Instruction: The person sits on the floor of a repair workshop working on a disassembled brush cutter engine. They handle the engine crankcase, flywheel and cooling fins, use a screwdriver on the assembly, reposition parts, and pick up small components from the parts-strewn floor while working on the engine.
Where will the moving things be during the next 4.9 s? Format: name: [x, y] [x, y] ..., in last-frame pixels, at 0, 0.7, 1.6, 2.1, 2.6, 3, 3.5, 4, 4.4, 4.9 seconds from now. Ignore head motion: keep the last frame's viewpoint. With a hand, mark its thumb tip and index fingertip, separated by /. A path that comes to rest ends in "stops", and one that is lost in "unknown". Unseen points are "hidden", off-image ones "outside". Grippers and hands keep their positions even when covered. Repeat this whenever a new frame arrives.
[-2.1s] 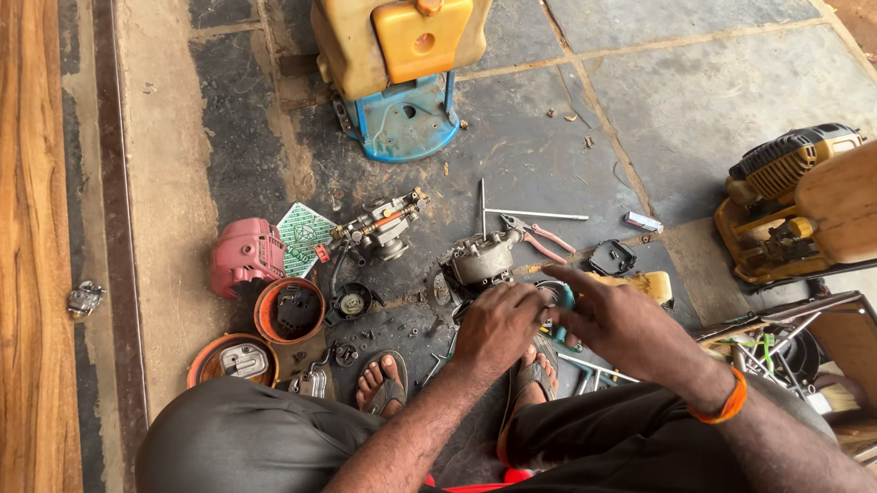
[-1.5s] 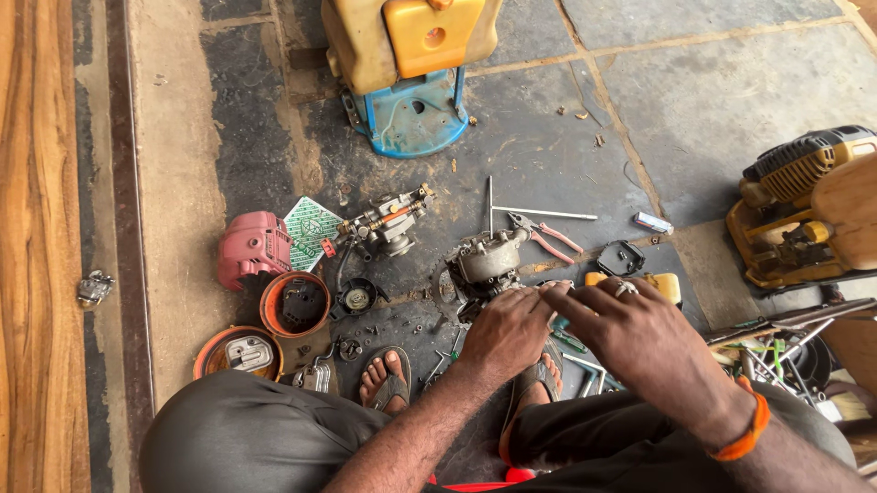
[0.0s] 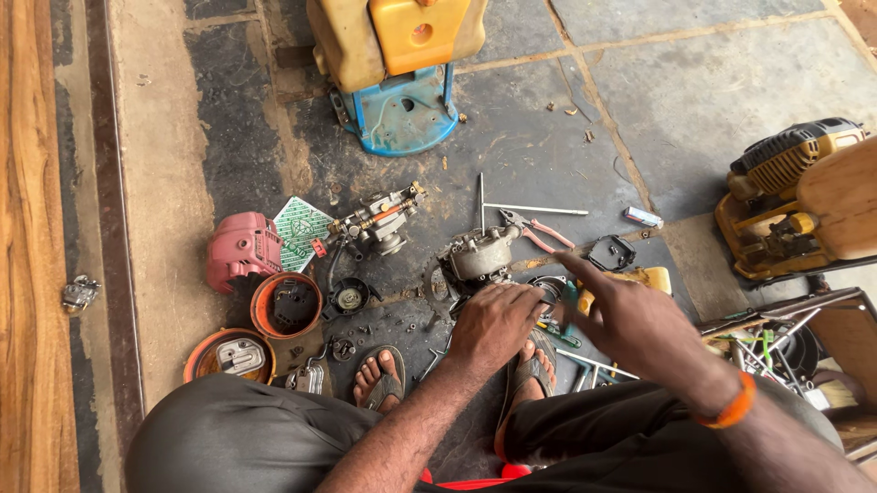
right hand: [557, 318]/[562, 253] [550, 347]/[538, 268] [568, 329]/[563, 279] [562, 337]/[539, 275] [558, 333]/[539, 274] [556, 333]/[562, 253] [559, 323]/[563, 257] [561, 302]/[552, 255] [563, 334]/[541, 280] [577, 321]/[538, 279]

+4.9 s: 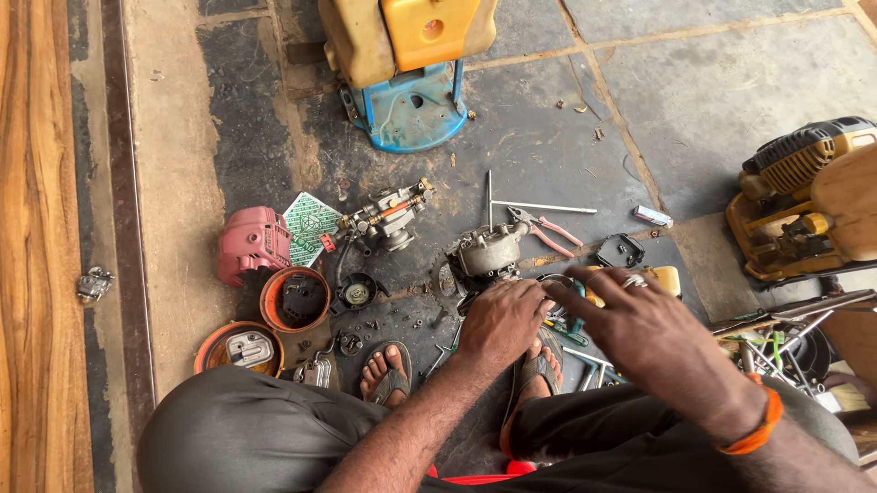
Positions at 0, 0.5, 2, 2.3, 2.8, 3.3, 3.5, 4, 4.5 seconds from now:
grey metal engine block with cooling fins: [489, 257] [489, 257] [507, 273] [506, 269] [507, 273] stops
teal T-handle screwdriver: [567, 296] [571, 304] [568, 317] [559, 316] [545, 315] [545, 323] [547, 310] [573, 308] [601, 306]
left hand: [548, 303]/[539, 289] [548, 303]/[541, 287] [530, 317]/[499, 227] [536, 323]/[501, 227] [536, 326]/[500, 238] [535, 333]/[507, 239] [539, 329]/[508, 239] [543, 329]/[509, 232] [543, 335]/[515, 232]
right hand: [585, 319]/[547, 276] [590, 309]/[567, 257] [560, 284]/[560, 267] [598, 330]/[541, 294] [554, 329]/[565, 311] [537, 335]/[550, 317] [539, 317]/[551, 300] [566, 316]/[552, 296] [583, 325]/[607, 308]

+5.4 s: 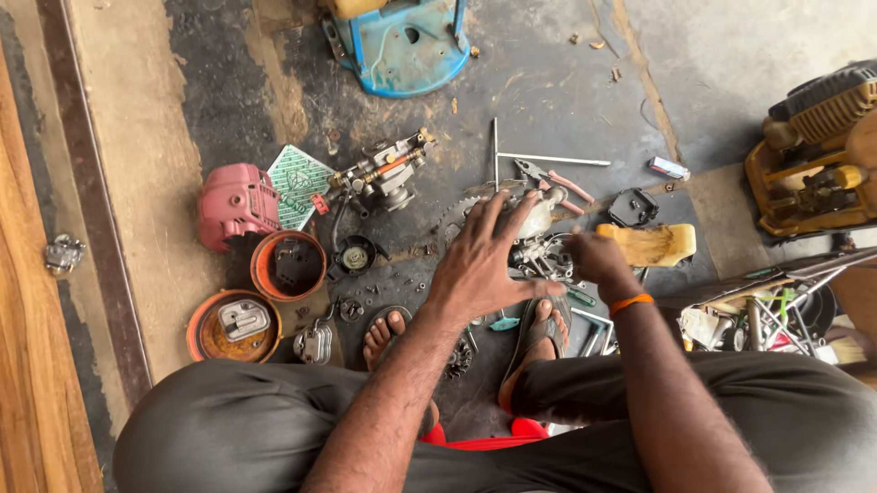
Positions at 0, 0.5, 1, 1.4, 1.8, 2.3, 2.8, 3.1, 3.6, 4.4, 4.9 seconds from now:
grey metal engine block with cooling fins: [526, 233] [508, 226] [506, 237] [491, 221] [494, 224] [478, 221] [490, 208] [518, 201] [519, 233] [464, 208] [462, 201]
left hand: [554, 300]/[524, 197] [481, 203]/[472, 206] [490, 210]/[484, 200] [464, 220]/[460, 196] [461, 225]/[451, 214] [453, 143]/[439, 126] [432, 167]/[406, 159] [434, 166]/[402, 171] [476, 191]/[471, 199] [471, 207]/[394, 169] [486, 214]/[405, 154]
right hand: [561, 253]/[552, 236] [569, 179]/[538, 202] [527, 203]/[518, 199] [521, 204]/[507, 193] [534, 200]/[531, 192] [467, 270]/[499, 187] [488, 242]/[519, 184] [581, 193]/[531, 188] [560, 204]/[515, 209] [536, 244]/[519, 187] [497, 254]/[521, 202]

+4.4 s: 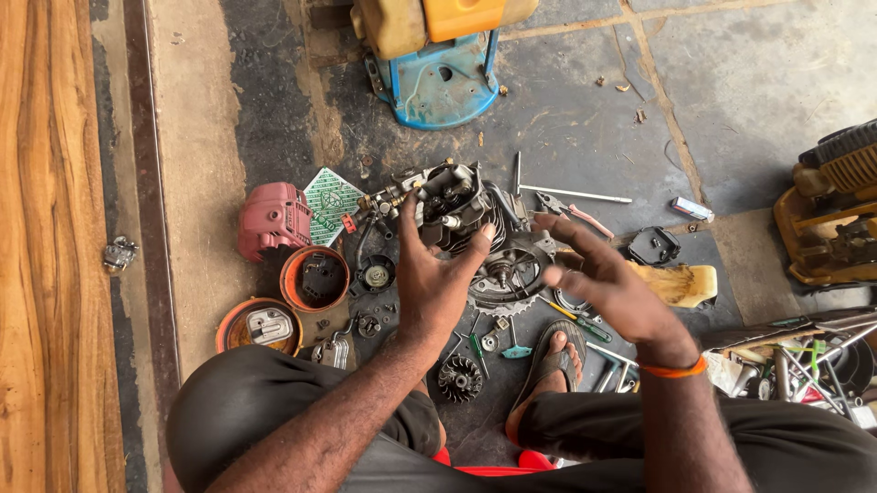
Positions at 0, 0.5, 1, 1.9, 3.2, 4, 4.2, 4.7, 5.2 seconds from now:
grey metal engine block with cooling fins: [480, 236] [478, 229] [484, 229] [504, 289] [513, 270] [515, 263] stops
teal T-handle screwdriver: [515, 344] [515, 344] [515, 344] [515, 344] [515, 344] [593, 298] [615, 284] [613, 278] [612, 277]
left hand: [486, 234]/[417, 195] [500, 242]/[428, 182] [501, 245]/[433, 180] [478, 248]/[470, 274] [506, 295]/[483, 230] [505, 315]/[488, 229] [500, 314]/[485, 231] [493, 303]/[493, 228] [494, 300]/[492, 226]
right hand: [546, 274]/[535, 218] [510, 282]/[536, 234] [509, 282]/[544, 245] [531, 280]/[535, 263] [573, 247]/[564, 243] [518, 332]/[530, 315] [592, 272]/[604, 275] [626, 262]/[609, 275] [630, 263]/[612, 279]

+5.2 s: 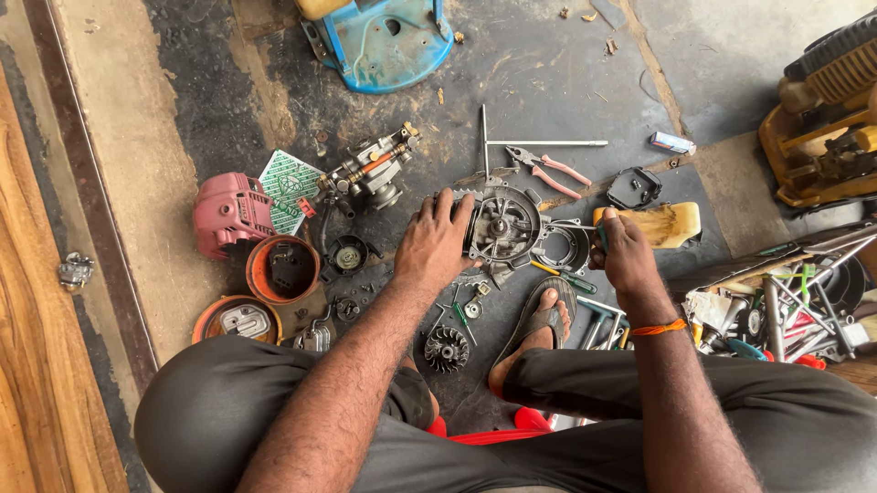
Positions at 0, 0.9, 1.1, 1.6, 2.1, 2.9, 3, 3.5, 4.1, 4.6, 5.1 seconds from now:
right hand: [610, 209]/[593, 228] [605, 215]/[587, 229] [607, 218]/[590, 229] [601, 224]/[582, 226] [591, 208]/[599, 222] [584, 186]/[606, 204] [586, 188]/[606, 213] [622, 194]/[599, 224] [607, 230]/[600, 211] [607, 232]/[598, 206] [569, 231]/[570, 226]

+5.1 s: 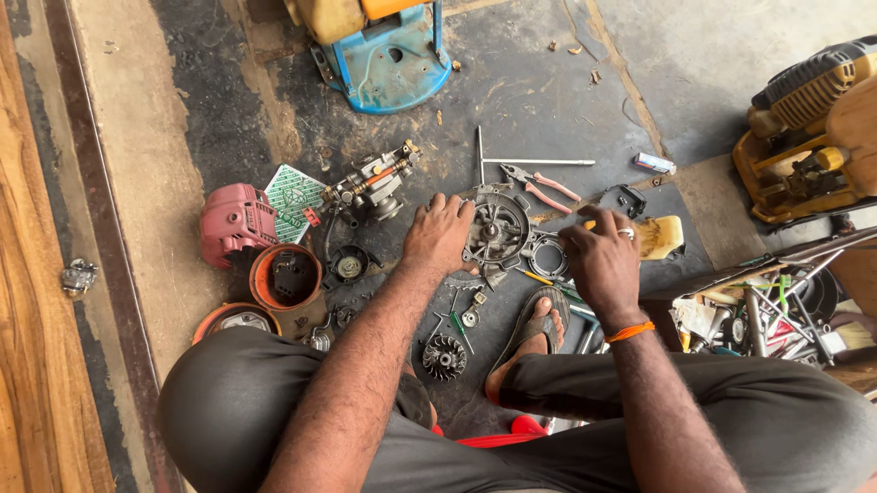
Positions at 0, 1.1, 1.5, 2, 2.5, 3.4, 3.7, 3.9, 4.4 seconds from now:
teal T-handle screwdriver: [562, 238] [549, 239] [556, 243] [557, 271] [553, 268] [554, 267] [555, 268] [553, 268] [574, 269]
right hand: [561, 241]/[562, 237] [555, 239]/[558, 239] [561, 250]/[561, 241] [571, 278]/[560, 271] [562, 271]/[546, 267] [570, 269]/[553, 265] [570, 269]/[555, 266] [569, 269]/[553, 266] [561, 232]/[553, 279]

